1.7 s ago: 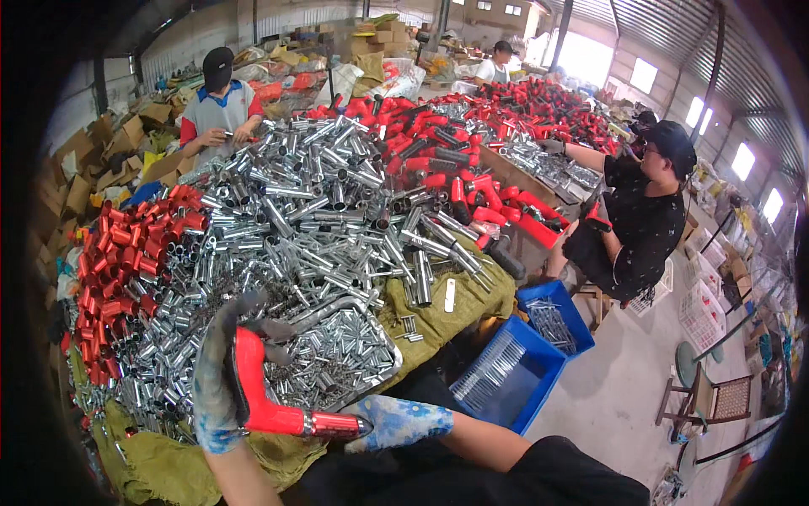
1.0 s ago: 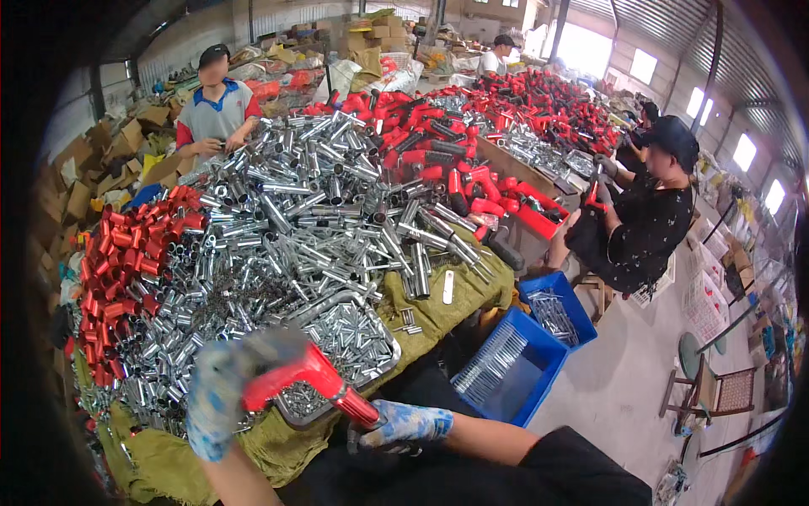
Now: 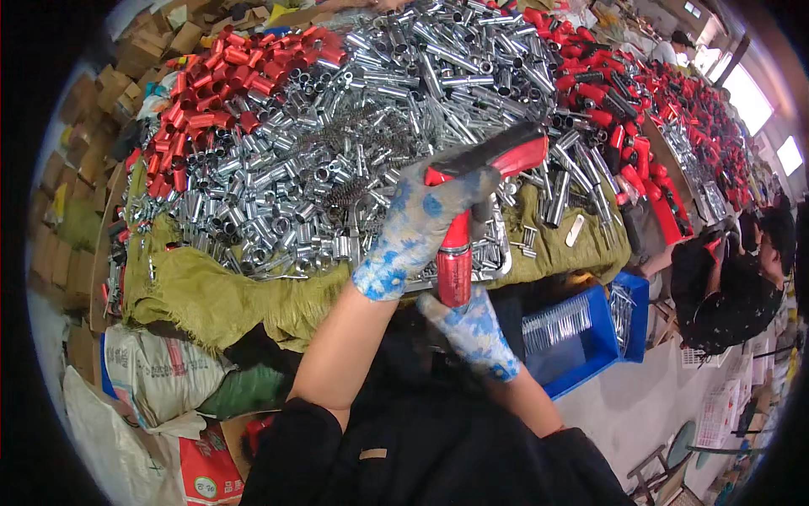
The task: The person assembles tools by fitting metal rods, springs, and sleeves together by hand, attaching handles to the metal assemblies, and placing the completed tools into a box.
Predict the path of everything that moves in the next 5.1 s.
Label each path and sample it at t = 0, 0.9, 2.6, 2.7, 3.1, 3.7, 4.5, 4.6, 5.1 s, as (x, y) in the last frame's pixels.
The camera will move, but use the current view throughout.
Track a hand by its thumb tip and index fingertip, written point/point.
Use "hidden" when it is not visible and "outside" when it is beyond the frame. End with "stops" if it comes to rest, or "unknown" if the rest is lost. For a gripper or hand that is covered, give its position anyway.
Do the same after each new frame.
red and black pistol-grip handle: (480, 162) (459, 211) (512, 227) (459, 205) (513, 207) (424, 201) (491, 137) (492, 119) (553, 150)
metal barrel assembly with red sleeve: (454, 278) (449, 326) (483, 322) (485, 303) (464, 304) (468, 276) (488, 273) (494, 271) (562, 258)
left hand: (494, 176)/(486, 162) (470, 274)/(492, 252) (529, 287)/(532, 272) (499, 247)/(495, 228) (474, 239)/(488, 227) (476, 215)/(478, 215) (504, 165)/(479, 158) (501, 145)/(477, 139) (546, 171)/(521, 159)
right hand: (424, 298)/(434, 301) (437, 357)/(443, 354) (446, 323)/(448, 302) (452, 314)/(459, 300) (444, 333)/(443, 333) (456, 287)/(467, 283) (469, 289)/(472, 285) (475, 287)/(479, 284) (538, 261)/(541, 275)

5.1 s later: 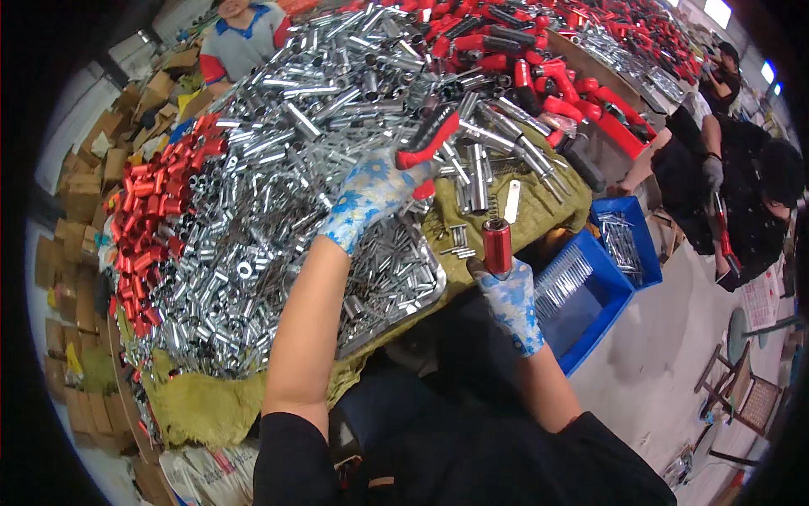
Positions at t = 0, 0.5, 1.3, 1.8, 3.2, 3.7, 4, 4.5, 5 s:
red and black pistol-grip handle: (427, 142) (455, 152) stops
metal barrel assembly with red sleeve: (497, 248) (500, 209) (487, 239) (465, 300) (402, 376) (405, 342) (406, 342) (405, 343) (397, 333)
red and black pistol-grip handle: hidden hidden (466, 105) (434, 167) (339, 289) (386, 253) (391, 254) (392, 249) (391, 236)
left hand: (432, 168)/(408, 166) (489, 84)/(493, 62) (462, 97)/(448, 70) (418, 177)/(409, 122) (281, 264)/(353, 240) (330, 223)/(367, 222) (333, 225)/(367, 231) (341, 225)/(373, 235) (346, 216)/(367, 229)
right hand: (469, 264)/(482, 276) (477, 220)/(482, 234) (473, 257)/(477, 250) (449, 319)/(457, 313) (407, 399)/(415, 396) (386, 385)/(392, 373) (380, 376)/(394, 364) (388, 380)/(391, 374) (380, 369)/(396, 370)

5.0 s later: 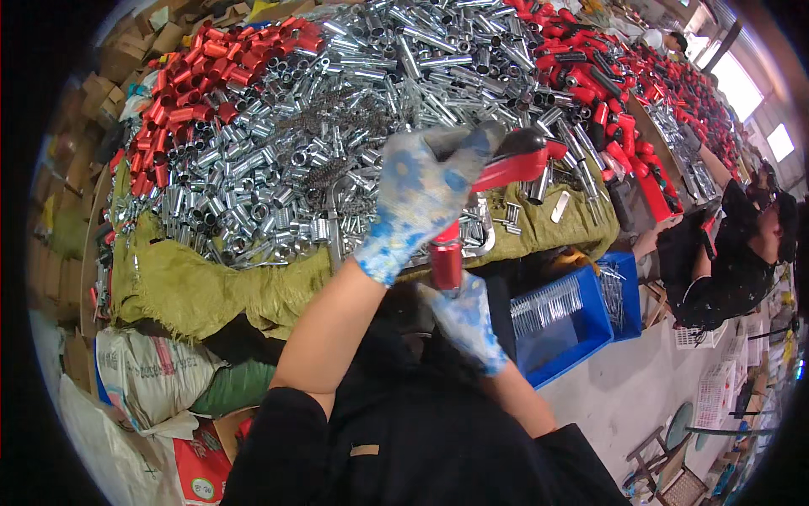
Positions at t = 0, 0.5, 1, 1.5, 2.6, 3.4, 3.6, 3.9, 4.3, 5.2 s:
metal barrel assembly with red sleeve: (446, 266) (450, 273) (438, 280) (502, 280) (435, 252) (473, 285) (462, 289) (471, 283) (512, 262) (508, 254)
red and black pistol-grip handle: (499, 168) (499, 167) (492, 172) (566, 240) (543, 247) (570, 310) (562, 295) (561, 281) (595, 286) (587, 264)
ribbed metal sleeve: hidden hidden hidden hidden hidden (364, 280) (355, 296) (367, 287) (398, 225) (421, 241)
left hand: (479, 131)/(472, 157) (516, 206)/(479, 165) (491, 200)/(481, 148) (278, 223)/(275, 212) (303, 231)/(303, 213) (355, 290)/(352, 265) (363, 308)/(356, 288) (378, 285)/(373, 252) (402, 237)/(394, 227) (424, 256)/(431, 222)
right hand: (416, 295)/(427, 303) (414, 287)/(420, 301) (409, 299)/(418, 302) (520, 259)/(486, 277) (418, 246)/(396, 239) (488, 282)/(445, 264) (467, 292)/(434, 273) (483, 278)/(447, 270) (531, 257)/(499, 248) (465, 261)/(474, 242)

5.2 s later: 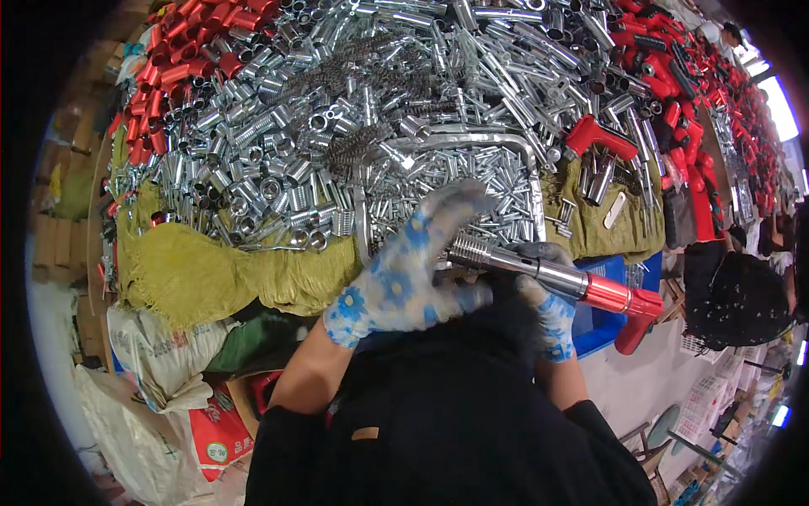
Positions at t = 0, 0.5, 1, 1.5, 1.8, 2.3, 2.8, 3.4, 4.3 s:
metal barrel assembly with red sleeve: (561, 278) (558, 276) (560, 285) (507, 342) (447, 297) hidden hidden hidden (426, 317)
red and black pistol-grip handle: (640, 315) (640, 305) (651, 314) (608, 384) (495, 309) hidden hidden hidden (417, 327)
ribbed metal sleeve: (469, 250) (463, 261) (465, 270) (447, 325) hidden hidden hidden hidden hidden
left hand: (473, 276)/(487, 239) (453, 273)/(473, 228) (469, 296)/(485, 222) (452, 332)/(465, 320) (425, 283)/(431, 268) (402, 271)/(397, 252) (397, 283)/(385, 260) (460, 329)/(466, 303) (386, 352)/(374, 345)
right hand: (515, 281)/(525, 252) (512, 277)/(519, 253) (506, 289)/(523, 265) (540, 337)/(528, 310) (486, 322)/(489, 298) (443, 286)/(445, 273) (440, 246)/(416, 245) (423, 304)/(420, 287) (418, 276)/(409, 273)

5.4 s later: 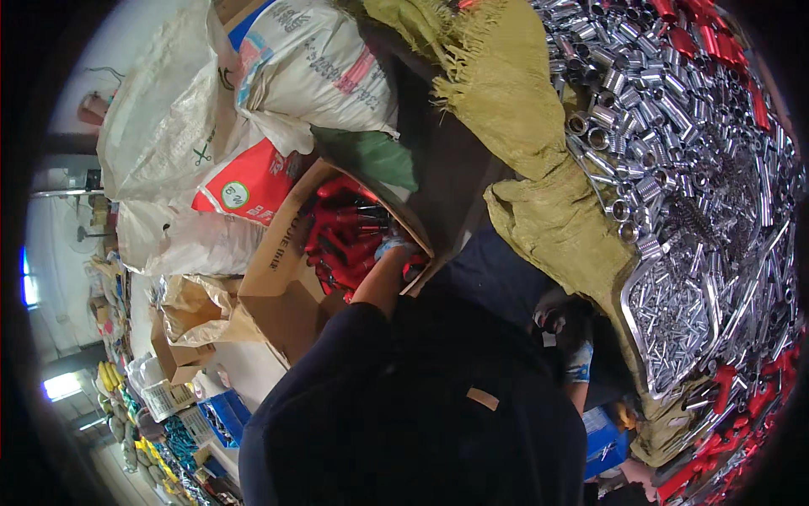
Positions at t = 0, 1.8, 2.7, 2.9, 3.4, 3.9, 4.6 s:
slotted metal rod: hidden hidden hidden (735, 343) (715, 365) (713, 375) (678, 368)
chrome metal tube: hidden hidden hidden hidden hidden (773, 179) (667, 352)
left hand: (409, 261)/(405, 251) (454, 158)/(469, 170) (566, 341)/(578, 329) (649, 377)/(656, 366) (748, 124)/(746, 104) (775, 170)/(763, 158) (650, 385)/(677, 368)
right hand: (563, 323)/(567, 308) (554, 324)/(552, 315) (726, 327)/(726, 327) (734, 339)/(731, 344) (716, 355)/(716, 353) (722, 388)/(714, 372) (685, 374)/(684, 332)

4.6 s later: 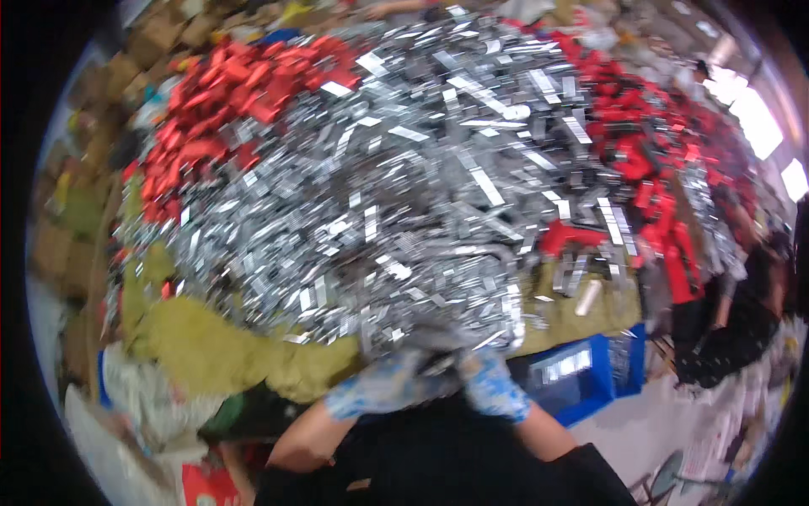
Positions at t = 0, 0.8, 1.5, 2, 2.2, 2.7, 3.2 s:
slotted metal rod: (450, 354) (421, 348) (424, 352) (426, 368) (433, 364) (449, 296) (433, 303)
chrome metal tube: (427, 359) (405, 357) (388, 355) (396, 368) (410, 369) (430, 315) (418, 318)
left hand: (451, 385)/(453, 352) (404, 370)/(428, 327) (368, 361)/(369, 347) (401, 396)/(407, 372) (415, 382)/(424, 352) (433, 315)/(432, 324) (425, 322)/(414, 314)
right hand: (451, 355)/(428, 328) (413, 357)/(415, 346) (444, 351)/(435, 325) (433, 380)/(423, 348) (434, 376)/(422, 358) (603, 305)/(587, 310) (558, 382)/(553, 385)

